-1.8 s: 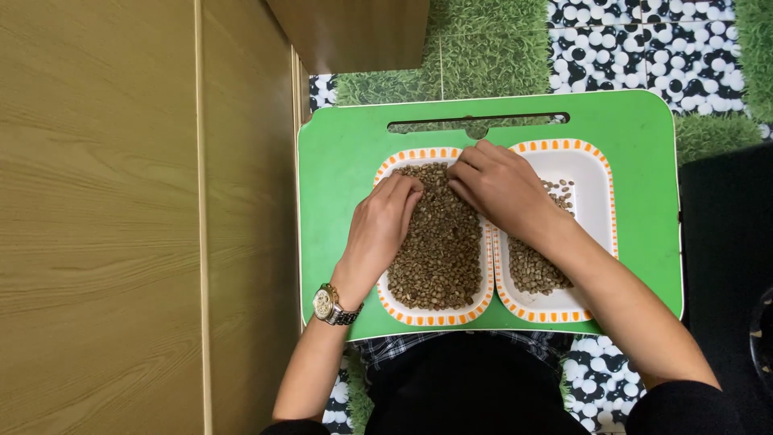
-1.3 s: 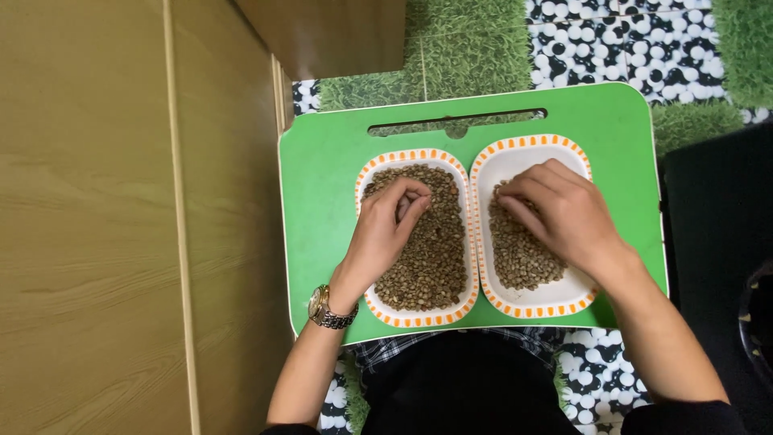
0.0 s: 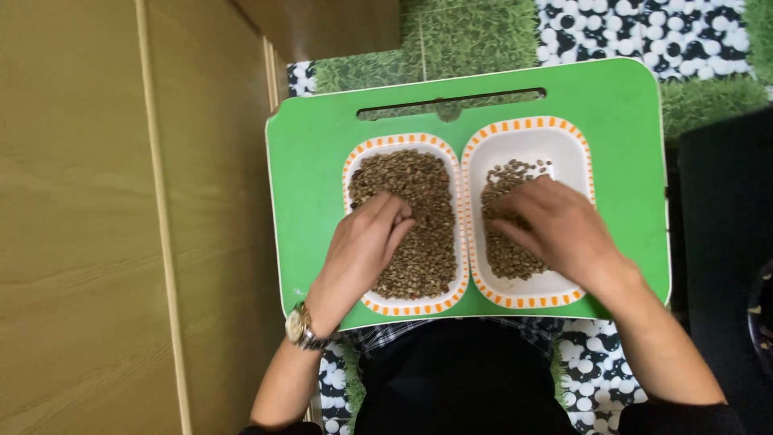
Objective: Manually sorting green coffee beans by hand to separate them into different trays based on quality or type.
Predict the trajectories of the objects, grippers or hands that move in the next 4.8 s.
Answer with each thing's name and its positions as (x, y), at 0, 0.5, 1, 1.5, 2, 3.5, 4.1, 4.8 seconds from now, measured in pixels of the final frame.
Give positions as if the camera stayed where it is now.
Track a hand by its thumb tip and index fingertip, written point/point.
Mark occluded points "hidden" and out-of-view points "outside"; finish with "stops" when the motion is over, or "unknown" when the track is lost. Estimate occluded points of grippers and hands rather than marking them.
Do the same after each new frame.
left hand: (415, 223)/(409, 218) (393, 242)/(390, 237) (384, 239)/(388, 236) (447, 247)/(447, 246) (470, 258)/(467, 254) (383, 275)/(386, 271) (483, 277)/(484, 276) (351, 271)/(360, 263)
right hand: (496, 220)/(500, 207) (417, 234)/(425, 228) (431, 239)/(438, 234) (495, 241)/(500, 234) (492, 256)/(493, 253) (426, 250)/(428, 243) (547, 229)/(550, 223) (380, 271)/(383, 262)

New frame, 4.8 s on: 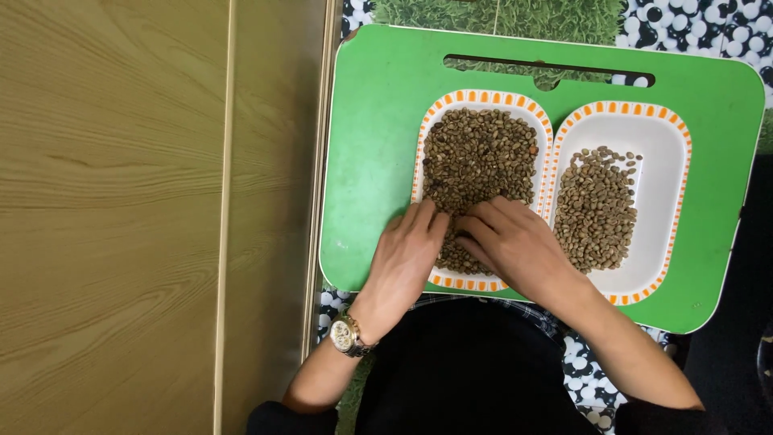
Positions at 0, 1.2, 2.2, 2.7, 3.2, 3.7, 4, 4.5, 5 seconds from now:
left hand: (428, 228)/(441, 221) (495, 258)/(518, 238) (488, 209)/(490, 202) (460, 199)/(469, 183) (444, 191)/(451, 188) (458, 195)/(463, 191) (460, 194)/(465, 190) (452, 193)/(458, 189) (443, 191)/(448, 188)
right hand: (460, 234)/(464, 225) (651, 204)/(664, 199) (507, 214)/(511, 200) (504, 196)/(505, 189) (508, 204)/(506, 197) (513, 205)/(520, 197) (512, 204)/(519, 197) (512, 204)/(518, 198) (519, 209)/(527, 203)

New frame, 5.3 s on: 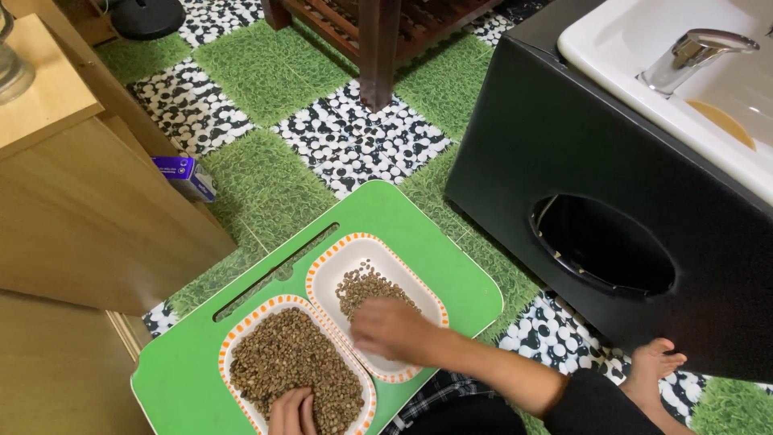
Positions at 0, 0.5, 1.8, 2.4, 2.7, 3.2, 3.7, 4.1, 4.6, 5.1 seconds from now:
green coffee bean: hidden hidden (397, 320) (380, 337) (377, 334) (357, 372) (396, 352) (389, 331) hidden hidden
left hand: (309, 399)/(307, 393) (311, 401)/(302, 393) (380, 376)/(372, 358) (290, 397)/(279, 382) (293, 411)/(290, 379) (320, 381)/(325, 376) (378, 366)/(374, 363) (343, 381)/(341, 370) (275, 420)/(268, 395) (264, 421)/(271, 396)
right hand: (353, 345)/(358, 339) (320, 388)/(321, 376) (401, 322)/(398, 312) (384, 333)/(382, 327) (382, 334)/(379, 327) (359, 364)/(359, 362) (402, 352)/(400, 343) (394, 330)/(392, 322) (380, 344)/(375, 333) (333, 375)/(328, 365)

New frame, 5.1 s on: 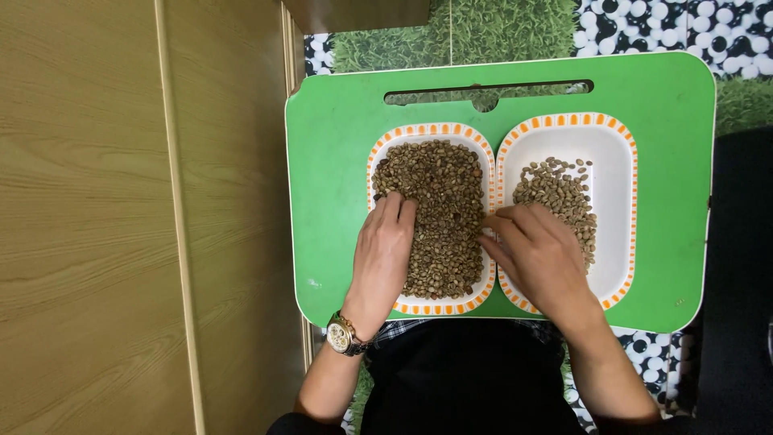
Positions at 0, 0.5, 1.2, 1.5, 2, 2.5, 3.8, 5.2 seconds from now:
green coffee bean: hidden hidden (540, 235) (567, 235) (598, 238) hidden hidden hidden
left hand: (394, 221)/(414, 206) (384, 227)/(410, 205) (426, 219)/(429, 215) (489, 235)/(494, 227) (566, 269)/(587, 252) (450, 230)/(455, 223) (442, 234)/(433, 236) (485, 255)/(495, 246)
right hand: (483, 237)/(487, 225) (478, 227)/(482, 225) (541, 236)/(544, 236) (572, 234)/(579, 238) (599, 240)/(606, 238) (534, 245)/(537, 240) (476, 224)/(478, 223) (586, 225)/(590, 218)

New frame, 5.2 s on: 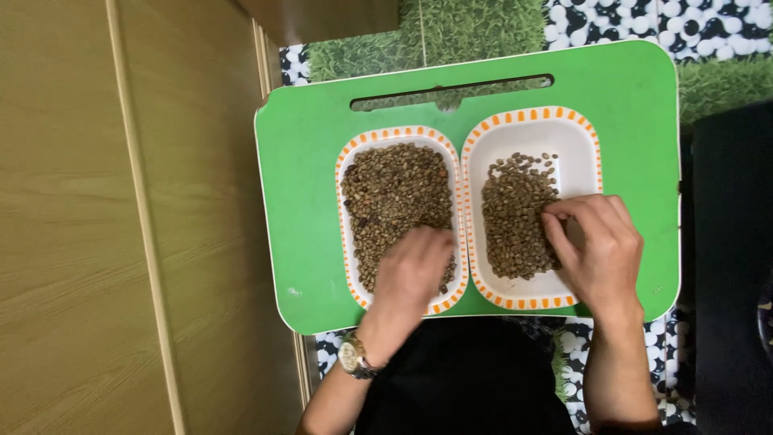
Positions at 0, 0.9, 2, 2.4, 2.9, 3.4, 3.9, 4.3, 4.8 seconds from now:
left hand: (447, 254)/(455, 244) (412, 237)/(406, 239) (508, 256)/(506, 249) (452, 256)/(450, 247) (391, 291)/(377, 278) (397, 278)/(386, 273) (382, 257)/(391, 249) (384, 247)/(392, 243) (397, 247)/(400, 247)
right hand: (547, 218)/(549, 211) (442, 229)/(446, 229) (537, 228)/(546, 223) (515, 234)/(522, 227) (444, 256)/(443, 240) (433, 244)/(444, 251) (432, 242)/(443, 248) (435, 245)/(446, 250) (462, 244)/(468, 241)

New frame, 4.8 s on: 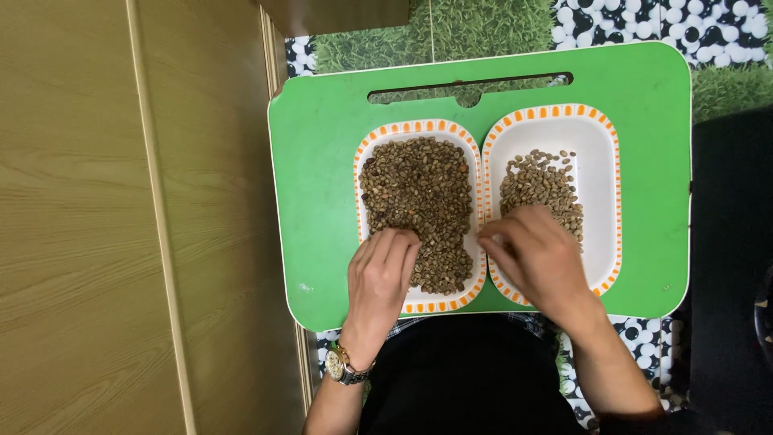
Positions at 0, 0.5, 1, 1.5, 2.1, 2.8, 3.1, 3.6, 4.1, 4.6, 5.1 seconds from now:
green coffee bean: (479, 237) (556, 223) (545, 231) (501, 235) (498, 240) hidden hidden hidden hidden hidden hidden
left hand: (420, 239)/(423, 240) (502, 258)/(520, 251) (457, 245)/(459, 232) (409, 225)/(410, 212) (410, 221)/(417, 218) (448, 251)/(457, 235) (427, 266)/(428, 249) (435, 266)/(436, 250) (518, 257)/(535, 245) (510, 253)/(525, 228) (384, 186)/(378, 169)
right hand: (484, 238)/(490, 235) (561, 226)/(565, 223) (547, 234)/(558, 227) (506, 232)/(511, 227) (501, 238)/(504, 233) (452, 246)/(455, 238) (428, 260)/(433, 252) (492, 249)/(493, 243) (561, 237)/(568, 233) (548, 208)/(554, 201) (432, 173)/(428, 162)

